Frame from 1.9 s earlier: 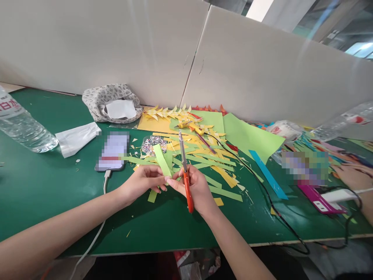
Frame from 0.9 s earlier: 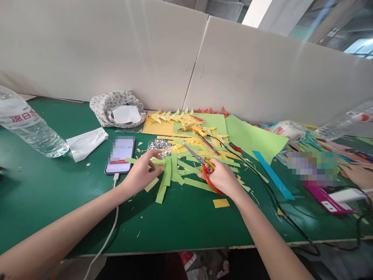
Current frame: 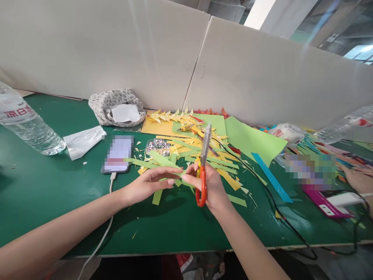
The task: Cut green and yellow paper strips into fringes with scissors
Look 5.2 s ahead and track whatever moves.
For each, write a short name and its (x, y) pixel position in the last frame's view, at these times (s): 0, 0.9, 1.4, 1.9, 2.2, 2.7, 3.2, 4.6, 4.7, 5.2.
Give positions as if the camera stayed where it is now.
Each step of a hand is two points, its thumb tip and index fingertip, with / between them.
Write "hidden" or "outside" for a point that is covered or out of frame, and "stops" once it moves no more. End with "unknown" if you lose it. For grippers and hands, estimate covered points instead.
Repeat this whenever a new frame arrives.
red and yellow handled scissors: (202, 166) (188, 176) (189, 172) (190, 173) (189, 167) (183, 174) (184, 174) (189, 171) stops
light green paper strip: (169, 166) (171, 175) (170, 167) (170, 168) stops
left hand: (174, 182)/(183, 173) (163, 164)/(165, 156) (175, 182)/(177, 176) (167, 166)/(163, 153) (166, 167)/(163, 160) (166, 165)/(162, 166) (163, 160)/(162, 162) (167, 168)/(163, 165) (168, 170)/(164, 166) (167, 168)/(162, 168)
right hand: (184, 176)/(193, 171) (179, 186)/(181, 176) (172, 180)/(181, 176) (175, 184)/(184, 179) (175, 181)/(181, 173) (174, 187)/(183, 179) (176, 188)/(184, 179) (175, 184)/(185, 175) stops

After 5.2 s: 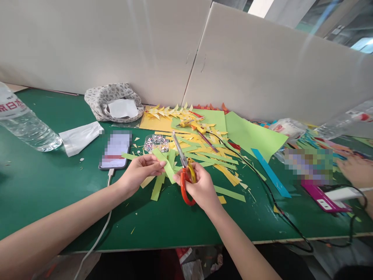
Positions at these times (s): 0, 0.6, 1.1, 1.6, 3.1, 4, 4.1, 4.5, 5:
red and yellow handled scissors: (185, 167) (180, 174) stops
light green paper strip: (166, 165) (166, 166) (166, 167) (166, 167) (165, 167) (165, 168) (165, 168) (168, 176) (168, 177)
right hand: (174, 179)/(184, 172) (174, 188)/(184, 175) (173, 188)/(185, 176) (172, 189)/(185, 178) (173, 188)/(189, 182) (175, 184)/(184, 177) (175, 184)/(184, 177) (174, 186)/(183, 176) (177, 185)/(186, 179)

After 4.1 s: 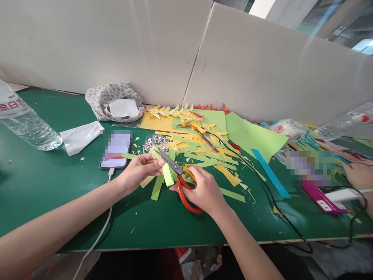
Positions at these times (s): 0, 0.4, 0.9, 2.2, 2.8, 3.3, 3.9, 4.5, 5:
red and yellow handled scissors: (180, 172) (180, 174) (180, 174) (201, 163) (202, 164) (198, 167) (194, 166) stops
light green paper strip: (166, 168) (168, 175) (168, 176) (170, 172) (167, 163) (165, 160) (166, 159) (166, 159) (166, 162)
left hand: (164, 163)/(161, 165) (167, 167)/(165, 167) (168, 169)/(165, 169) (172, 174)/(168, 171) (161, 158)/(156, 148) (172, 169)/(171, 172) (172, 168)/(169, 172) (171, 170)/(168, 172) (168, 164)/(164, 167)
right hand: (175, 184)/(184, 177) (174, 186)/(183, 176) (177, 184)/(186, 179) (180, 174)/(191, 169) (180, 173)/(191, 169) (175, 173)/(186, 170) (173, 173)/(183, 170) (173, 177)/(184, 172) (172, 180)/(184, 174)

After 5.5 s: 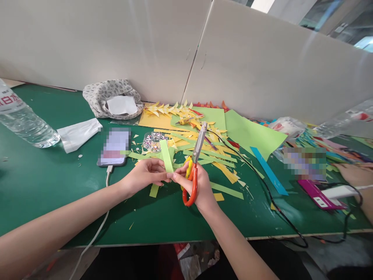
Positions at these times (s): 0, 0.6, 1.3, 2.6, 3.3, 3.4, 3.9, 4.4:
red and yellow handled scissors: (194, 164) (182, 171) (180, 172) (180, 172) (194, 167) (193, 168) (189, 169) (191, 168)
light green paper strip: (167, 157) (150, 146) (151, 148) (152, 148) (168, 159) (167, 161) (165, 163) (164, 163)
left hand: (172, 174)/(168, 170) (163, 159)/(157, 159) (163, 160)/(159, 161) (164, 161)/(159, 161) (172, 174)/(169, 171) (170, 170)/(168, 169) (168, 164)/(164, 166) (170, 169)/(166, 170)
right hand: (172, 174)/(184, 169) (175, 180)/(184, 171) (173, 182)/(184, 174) (172, 181)/(188, 181) (173, 178)/(185, 174) (174, 179)/(185, 174) (171, 181)/(183, 176) (172, 179)/(184, 175)

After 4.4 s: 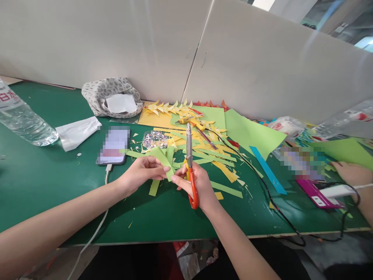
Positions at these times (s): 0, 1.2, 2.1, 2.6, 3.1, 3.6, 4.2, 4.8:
red and yellow handled scissors: (190, 166) (181, 172) (185, 170) (202, 160) (200, 166) (199, 168) (200, 170) (201, 170)
light green paper strip: (163, 162) (157, 153) (161, 157) (159, 156) (162, 165) stops
long green paper strip: (223, 188) (223, 188) (223, 188) (223, 188) (223, 188) (223, 188) (223, 188) (218, 194)
left hand: (170, 168)/(165, 169) (164, 160)/(161, 162) (167, 164)/(164, 166) (164, 164)/(160, 160) (158, 158)/(158, 149) (143, 154)/(160, 137) (160, 163)/(163, 160) (159, 166)/(162, 166)
right hand: (172, 177)/(183, 174) (171, 182)/(186, 176) (172, 177)/(190, 179) (189, 167)/(194, 165) (199, 178)/(201, 169) (198, 180)/(199, 172) (201, 181)/(198, 170) (201, 181)/(198, 170)

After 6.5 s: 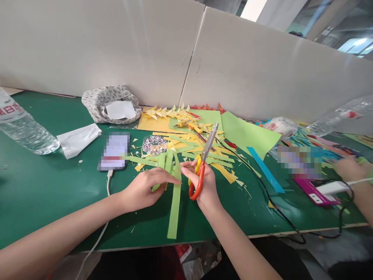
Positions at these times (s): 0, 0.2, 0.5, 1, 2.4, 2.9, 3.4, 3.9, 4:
red and yellow handled scissors: (202, 162) (201, 163) (195, 168) (194, 166) (183, 172) (182, 173) stops
long green paper strip: (175, 198) (181, 192) (169, 155) (173, 166) (168, 178) stops
left hand: (166, 184)/(180, 185) (171, 182)/(173, 184) (168, 169)/(168, 172) (171, 180)/(165, 173) (168, 173)/(166, 166) (168, 170)/(166, 165) stops
right hand: (183, 167)/(193, 166) (181, 170)/(190, 167) (177, 177)/(186, 173) (174, 173)/(187, 171) (169, 183)/(176, 176) stops

